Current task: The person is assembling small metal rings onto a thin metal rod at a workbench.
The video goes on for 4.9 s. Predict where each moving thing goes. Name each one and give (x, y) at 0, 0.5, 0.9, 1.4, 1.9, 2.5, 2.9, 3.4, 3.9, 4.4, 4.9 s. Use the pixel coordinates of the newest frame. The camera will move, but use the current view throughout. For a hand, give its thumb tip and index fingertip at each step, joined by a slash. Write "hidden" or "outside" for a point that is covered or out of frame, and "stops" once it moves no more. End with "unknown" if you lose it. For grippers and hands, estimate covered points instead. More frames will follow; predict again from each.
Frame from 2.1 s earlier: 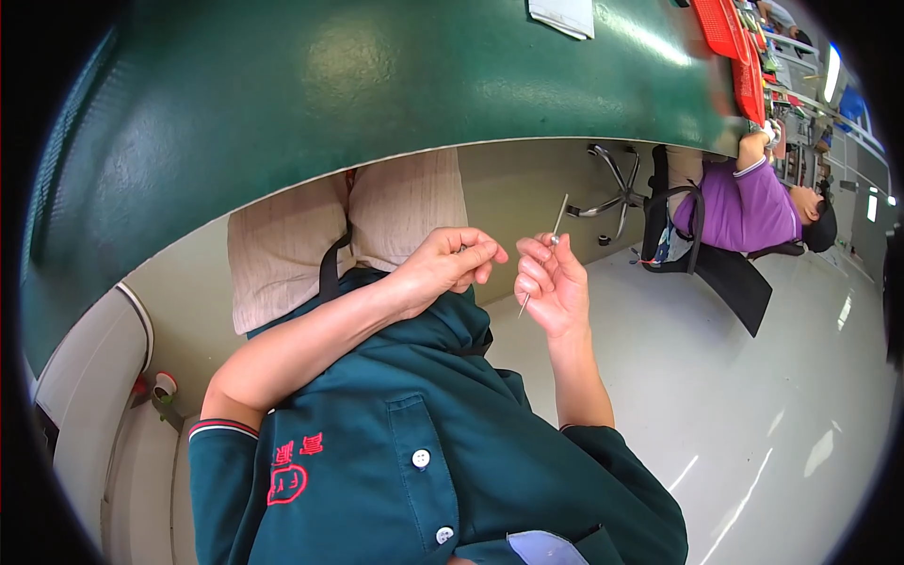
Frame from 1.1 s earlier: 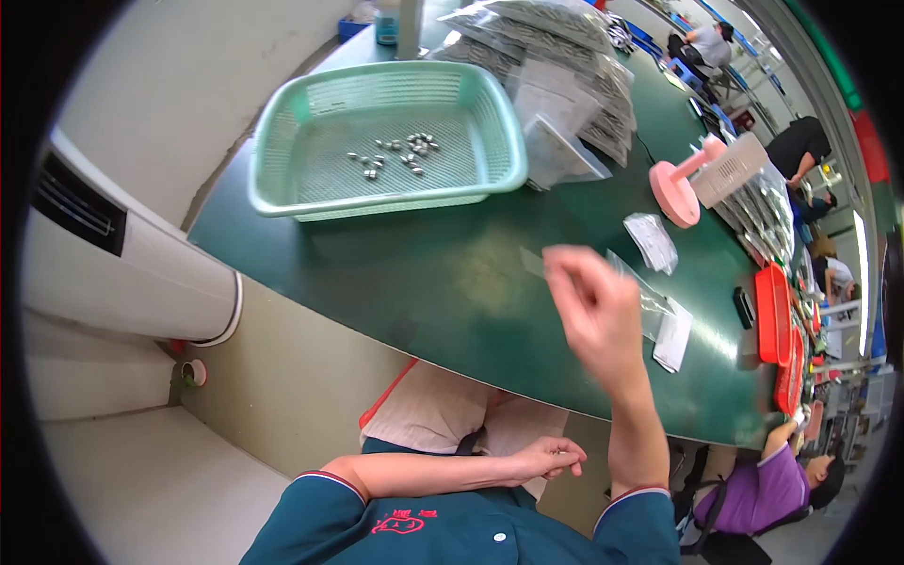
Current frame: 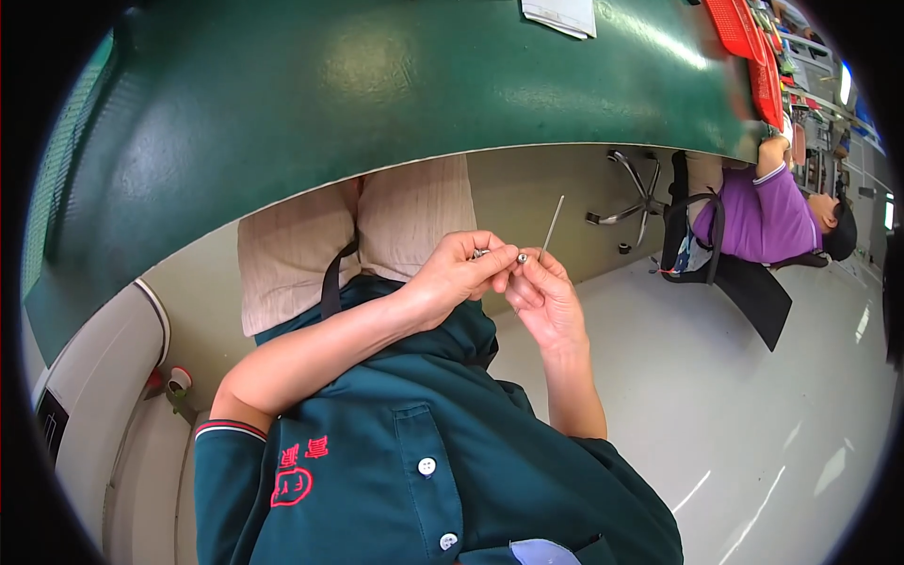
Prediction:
thin metal rod: (542, 251) (545, 257) (549, 263) (548, 270) (552, 273) (546, 268) (552, 272) (557, 265) (502, 127) hidden (358, 130)
handful of small metal beads: (479, 254) (482, 261) (481, 256) (478, 260) (480, 261) (481, 269) (482, 261) (477, 280) hidden hidden hidden
small metal bead: (521, 258) (524, 267) (518, 264) (518, 264) (521, 270) (518, 272) (520, 268) (553, 260) (422, 157) hidden hidden
left hand: (509, 249)/(508, 270) (514, 257)/(511, 274) (508, 257)/(512, 268) (507, 262)/(514, 272) (512, 268)/(514, 274) (507, 275)/(503, 277) (507, 266)/(511, 272) (491, 262)/(515, 272) (494, 252)/(511, 255) (495, 237)/(508, 241) (498, 233)/(511, 265)
right hand: (527, 260)/(518, 265) (528, 268)/(520, 267) (514, 269)/(518, 259) (515, 273)/(520, 263) (525, 276)/(526, 270) (519, 276)/(521, 273) (523, 275)/(527, 261) (561, 262)/(545, 258) (415, 160)/(414, 147) unknown

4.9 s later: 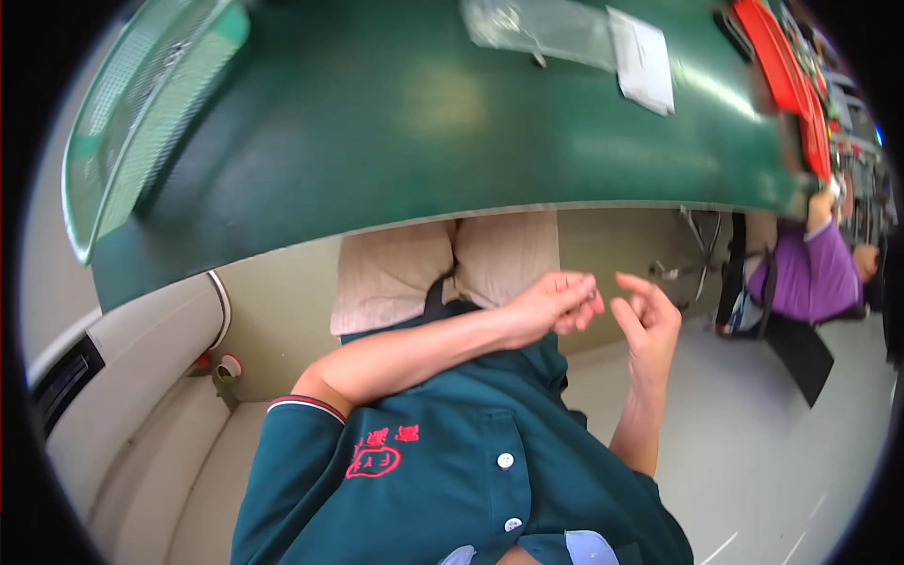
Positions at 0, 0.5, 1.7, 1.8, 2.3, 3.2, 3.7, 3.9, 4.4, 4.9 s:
thin metal rod: (521, 188) (614, 304) (615, 306) (616, 306) (635, 303) (162, 37) (534, 130) (601, 242) (599, 287) (605, 301)
small metal bead: (592, 295) (586, 302) (607, 310) (606, 310) (618, 314) (153, 72) hidden hidden hidden hidden
small metal bead: hidden hidden hidden hidden hidden hidden hidden hidden (564, 289) (585, 295)
left hand: (586, 281)/(593, 310) (579, 285)/(585, 313) (597, 309)/(596, 325) (597, 308)/(596, 324) (567, 279)/(586, 291) (568, 267)/(569, 275) (549, 237)/(551, 292) (553, 244)/(548, 294) (557, 258)/(550, 302) (578, 281)/(580, 308)
right hand: (612, 301)/(616, 287) (584, 308)/(589, 295) (608, 316)/(604, 311) (610, 316)/(605, 310) (619, 318)/(621, 310) (154, 69)/(179, 51) (456, 142)/(431, 144) (567, 248)/(562, 238) (569, 302)/(571, 288) (581, 303)/(590, 294)

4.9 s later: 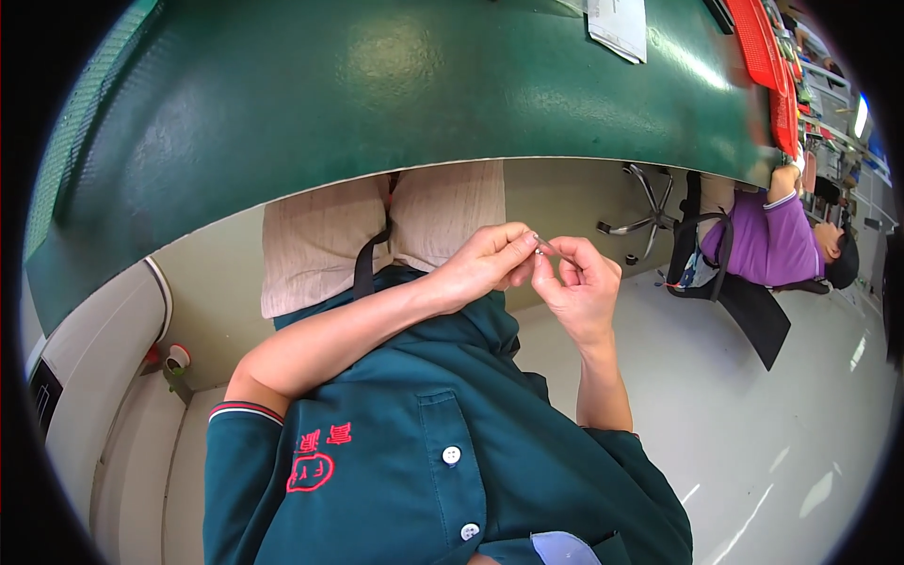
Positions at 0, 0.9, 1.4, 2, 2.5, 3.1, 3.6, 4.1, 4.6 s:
thin metal rod: (561, 257) (574, 266) (556, 275) (553, 258) (544, 258) (541, 255) (537, 252) stops
small metal bead: (538, 250) (543, 261) (537, 274) (526, 257) (527, 256) (526, 253) stops
left hand: (530, 234)/(533, 264) (538, 249)/(537, 272) (529, 264)/(527, 276) (518, 251)/(519, 267) (517, 250)/(518, 261) (515, 248)/(521, 257) stops
right hand: (533, 258)/(543, 249) (540, 268)/(548, 257) (533, 281)/(540, 270) (532, 269)/(533, 258) (533, 262)/(537, 258) (530, 261)/(534, 258) (526, 256)/(532, 255) stops

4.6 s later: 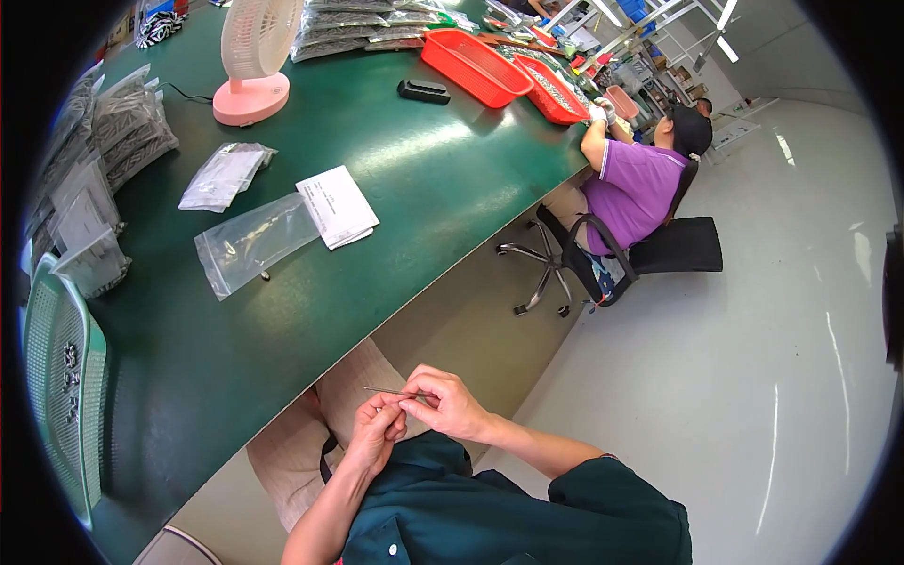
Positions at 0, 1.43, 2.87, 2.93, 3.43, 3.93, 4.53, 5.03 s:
thin metal rod: (407, 394) (400, 394) (484, 356) (482, 358) (471, 366) (468, 363) (450, 383) (452, 388)
small metal bead: (400, 403) (393, 403) (482, 354) (484, 355) (473, 365) (469, 366) (448, 392) (449, 399)
left hand: (392, 402)/(401, 401) (390, 404)/(399, 404) (398, 403)/(406, 407) (397, 402)/(406, 406) (400, 404)/(409, 407) (399, 402)/(408, 405) (437, 394)/(441, 395) (443, 403)/(443, 405)
right hand: (401, 403)/(403, 400) (397, 403)/(400, 398) (487, 347)/(477, 360) (488, 348)/(477, 362) (477, 354)/(468, 375) (472, 353)/(467, 375) (450, 379)/(448, 396) (445, 387)/(450, 402)

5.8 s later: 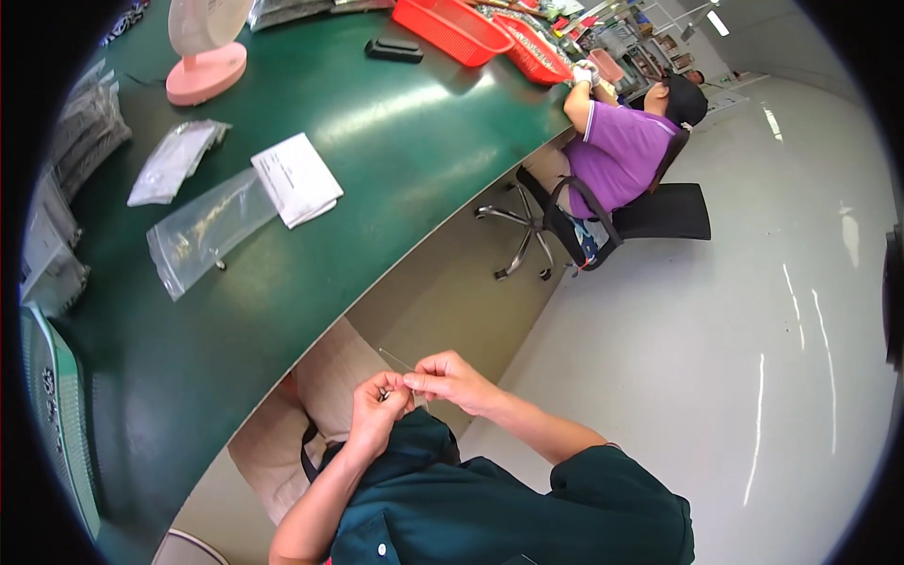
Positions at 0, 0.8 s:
right hand: (404, 380)/(410, 394) (402, 379)/(399, 377)

